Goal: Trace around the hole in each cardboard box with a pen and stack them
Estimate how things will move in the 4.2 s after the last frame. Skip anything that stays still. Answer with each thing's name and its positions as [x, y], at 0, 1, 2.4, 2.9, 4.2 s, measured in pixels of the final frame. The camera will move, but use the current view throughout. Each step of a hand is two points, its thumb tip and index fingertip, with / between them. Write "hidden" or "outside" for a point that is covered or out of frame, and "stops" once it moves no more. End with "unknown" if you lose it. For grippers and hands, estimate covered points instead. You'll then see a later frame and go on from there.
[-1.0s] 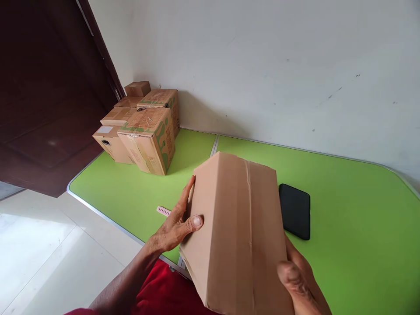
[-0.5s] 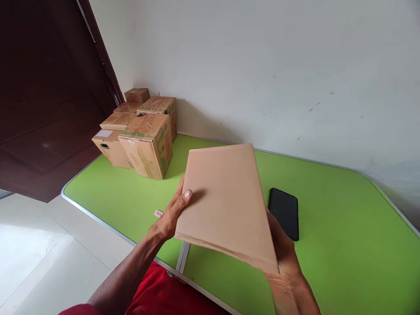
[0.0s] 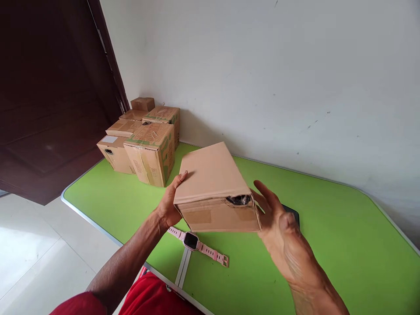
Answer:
plain brown cardboard box: [213, 191] [221, 211] [220, 218] [226, 219] [224, 215]
right hand: [268, 205]/[252, 181] [243, 191]/[238, 189] [256, 194]/[253, 189] [237, 198]/[237, 189] [255, 215]/[260, 227]

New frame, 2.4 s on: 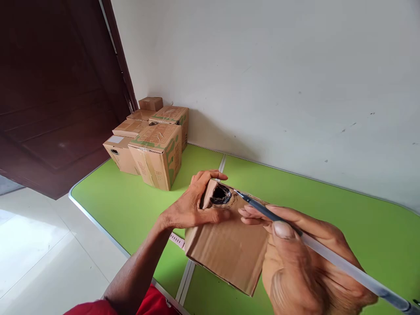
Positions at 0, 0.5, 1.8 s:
pen with dark grip: [315, 247] [302, 245] hidden
left hand: [233, 218]/[230, 180] [238, 232]/[235, 176] [227, 222]/[226, 180]
right hand: [276, 217]/[272, 210] [250, 217]/[251, 208] [269, 230]/[275, 244]

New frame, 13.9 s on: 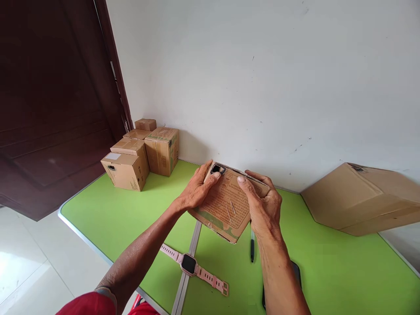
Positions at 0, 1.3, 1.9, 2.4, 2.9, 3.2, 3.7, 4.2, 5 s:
cardboard box with green print: [226, 201] [243, 193] [241, 192] [240, 191] [242, 192] stops
pen with dark grip: [252, 243] [252, 243] [252, 243] [340, 219] [346, 210] [342, 191] [294, 179] [299, 179] [284, 192]
left hand: [219, 171]/[217, 163] [243, 184]/[232, 160] [239, 183]/[230, 163] [238, 181]/[228, 162] [240, 184]/[230, 164] [241, 185]/[231, 161] stops
right hand: [235, 177]/[243, 175] [255, 162]/[270, 164] [245, 230]/[254, 233] [337, 210]/[331, 222] [353, 212]/[329, 213] [308, 182]/[304, 180] [255, 168]/[252, 169] [257, 169]/[254, 174] [271, 190]/[281, 207]

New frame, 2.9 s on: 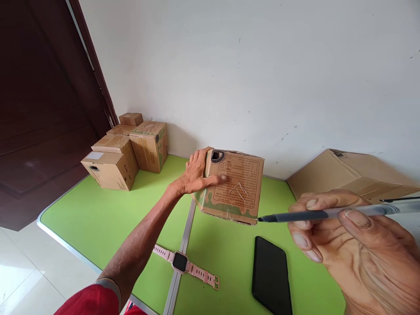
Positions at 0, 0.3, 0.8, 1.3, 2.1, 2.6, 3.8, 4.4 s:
pen with dark grip: [341, 213] [337, 189] [280, 173] [285, 172] [271, 183] hidden [244, 235] hidden
black smartphone: [272, 275] [272, 275] [272, 275] [272, 275] [272, 275] [272, 275] hidden [246, 195]
left hand: [227, 177]/[218, 157] [229, 178]/[219, 155] [230, 180]/[221, 155] [231, 181]/[223, 154] [229, 181]/[220, 155] [230, 181]/[221, 155] [231, 184]/[221, 154] [217, 186]/[221, 161]
right hand: [343, 206]/[316, 207] [295, 175]/[291, 172] [242, 161]/[238, 162] [244, 162]/[241, 167] [259, 180]/[269, 196] [239, 212]/[241, 217] unknown

